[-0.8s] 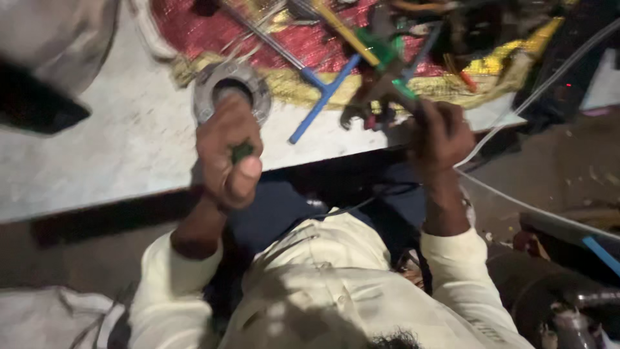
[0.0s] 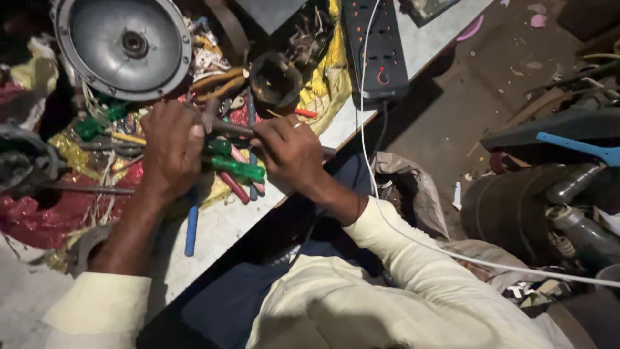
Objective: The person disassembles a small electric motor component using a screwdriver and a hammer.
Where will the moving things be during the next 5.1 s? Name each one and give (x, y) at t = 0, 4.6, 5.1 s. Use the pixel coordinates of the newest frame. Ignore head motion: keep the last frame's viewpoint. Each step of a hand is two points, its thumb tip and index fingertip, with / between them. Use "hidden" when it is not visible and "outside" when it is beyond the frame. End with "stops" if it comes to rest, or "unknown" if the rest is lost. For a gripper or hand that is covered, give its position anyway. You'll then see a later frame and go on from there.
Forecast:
dark metal hammer: (254, 133) hidden (185, 166)
left hand: (201, 128)/(200, 127) (136, 277)/(118, 275) (145, 282)/(119, 284)
right hand: (254, 143)/(256, 124) (258, 113)/(264, 113) (252, 145)/(245, 131)

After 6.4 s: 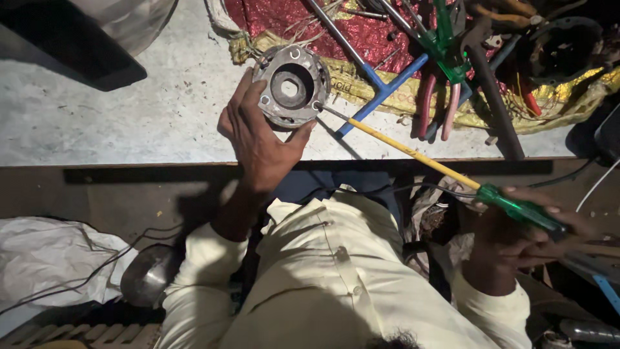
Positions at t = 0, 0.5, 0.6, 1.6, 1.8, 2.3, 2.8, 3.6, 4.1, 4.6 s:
round grey metal motor housing: (291, 86) (303, 81) (304, 79) (303, 34) (302, 36) (308, 31) (310, 31) (304, 26) (285, 19) (285, 19)
long yellow-shaft screwdriver with green handle: (446, 171) (466, 170) (468, 166) (482, 119) (488, 118) (492, 72) (482, 54) (477, 48) (528, 11) (501, 27)
left hand: (311, 124)/(261, 80) (321, 110)/(271, 43) (324, 105)/(273, 40) (330, 70)/(268, 0) (332, 77)/(269, 3) (329, 79)/(272, 1) (341, 79)/outside (330, 81)/outside (481, 79)/(519, 1) unknown
right hand: (537, 234)/(553, 210) (559, 229)/(580, 196) (563, 221)/(577, 190) (567, 174)/(571, 154) (567, 170)/(581, 146) (555, 108)/(592, 63) (536, 87)/(582, 31) (511, 69)/(562, 15) (510, 61)/(578, 8) unknown

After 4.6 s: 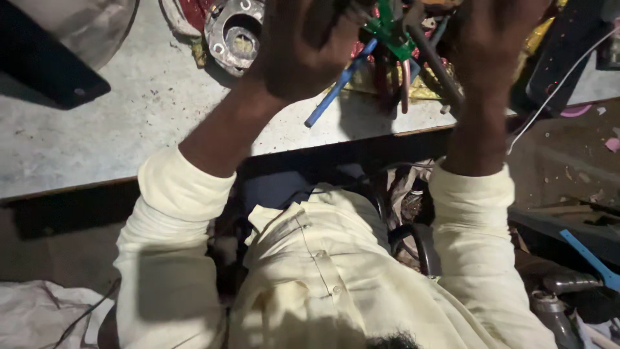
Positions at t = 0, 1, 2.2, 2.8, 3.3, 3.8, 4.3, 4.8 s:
long yellow-shaft screwdriver with green handle: (411, 29) (375, 59) (390, 94) (390, 81) (358, 50) (368, 76) (372, 78) (388, 76)
dark metal hammer: (433, 60) (538, 150) (515, 170) (520, 154) (512, 153) (517, 153) (522, 153) (527, 154)

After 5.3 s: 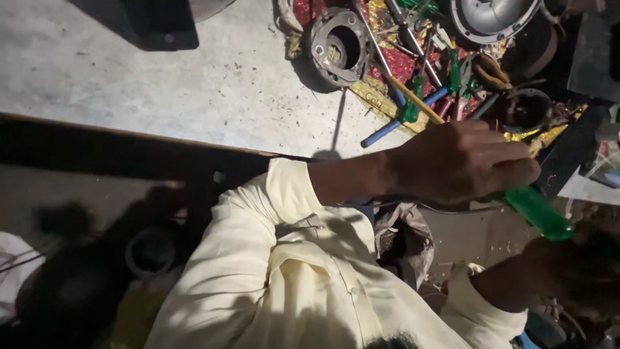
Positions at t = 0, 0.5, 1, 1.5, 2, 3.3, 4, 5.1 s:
round grey metal motor housing: (340, 47) (340, 47) (340, 47) (355, 37) (344, 42) (397, 48) (397, 48) (412, 49)
long yellow-shaft screwdriver with green handle: (468, 147) (410, 173) (377, 212) (395, 169) (361, 158) (394, 167) (391, 165) (384, 165)
dark metal hammer: (538, 154) (502, 109) (443, 116) (470, 104) stops
left hand: (515, 180)/(522, 172) (433, 230)/(431, 226) (401, 277)/(386, 251) (400, 257)/(399, 231) (363, 197)/(363, 219) (392, 244)/(404, 224) (437, 243)/(400, 220) (412, 266)/(390, 228)
right hand: (561, 225)/outside (488, 141)/(516, 123) (439, 120)/(455, 85) (362, 70)/(388, 28) (349, 88)/(358, 73) (451, 102)/(479, 55) (396, 106)/(408, 72) (378, 97)/(383, 74)

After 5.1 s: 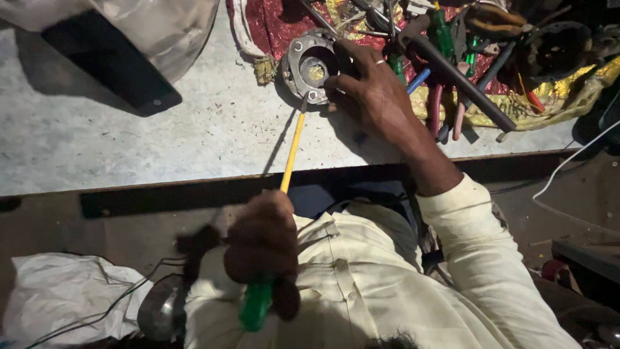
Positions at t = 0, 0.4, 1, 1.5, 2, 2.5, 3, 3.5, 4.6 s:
round grey metal motor housing: (315, 68) (315, 67) (309, 70) (306, 69) (307, 68) (305, 57) (301, 56) stops
long yellow-shaft screwdriver with green handle: (281, 208) (249, 164) (244, 158) (248, 161) (259, 154) (278, 122) (285, 70) (345, 115) (402, 130)
dark metal hammer: (452, 74) (452, 74) (452, 74) (452, 74) (452, 74) (452, 74) (452, 74) (433, 55) (618, 140)
left hand: (307, 307)/(298, 266) (269, 200)/(246, 205) (266, 180)/(237, 190) (264, 180)/(247, 187) (290, 173)/(265, 176) (261, 163)/(282, 130) (295, 95)/(308, 75) (392, 135)/(361, 104) (467, 155)/(476, 126)
right hand: (334, 105)/(328, 83) (342, 97)/(329, 69) (314, 114)/(338, 42) (312, 117)/(338, 41) (313, 113)/(339, 40) (324, 97)/(331, 26) (332, 82)/(333, 15) (426, 69)/(444, 45) (566, 211)/outside

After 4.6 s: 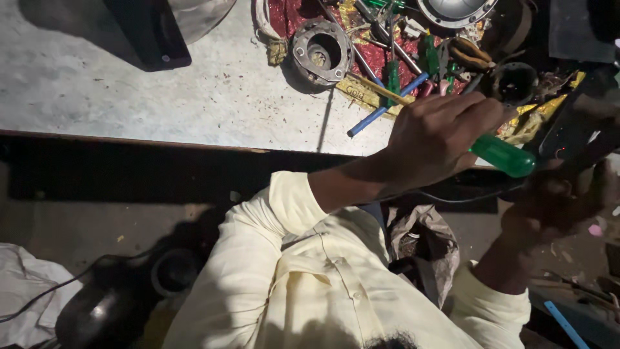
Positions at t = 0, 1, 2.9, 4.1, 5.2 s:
long yellow-shaft screwdriver with green handle: (434, 118) (427, 115) (352, 16) (425, 60) (439, 103)
dark metal hammer: (581, 155) (565, 143) (548, 126) outside (596, 216)
left hand: (483, 146)/(504, 115) (473, 134)/(491, 99) (354, 7)/outside (465, 72)/(457, 65) (474, 106)/(498, 102)
right hand: (543, 207)/(604, 166) (528, 204)/(589, 156) (506, 191)/(546, 154) (536, 176)/(542, 163) (572, 218)/(615, 194)

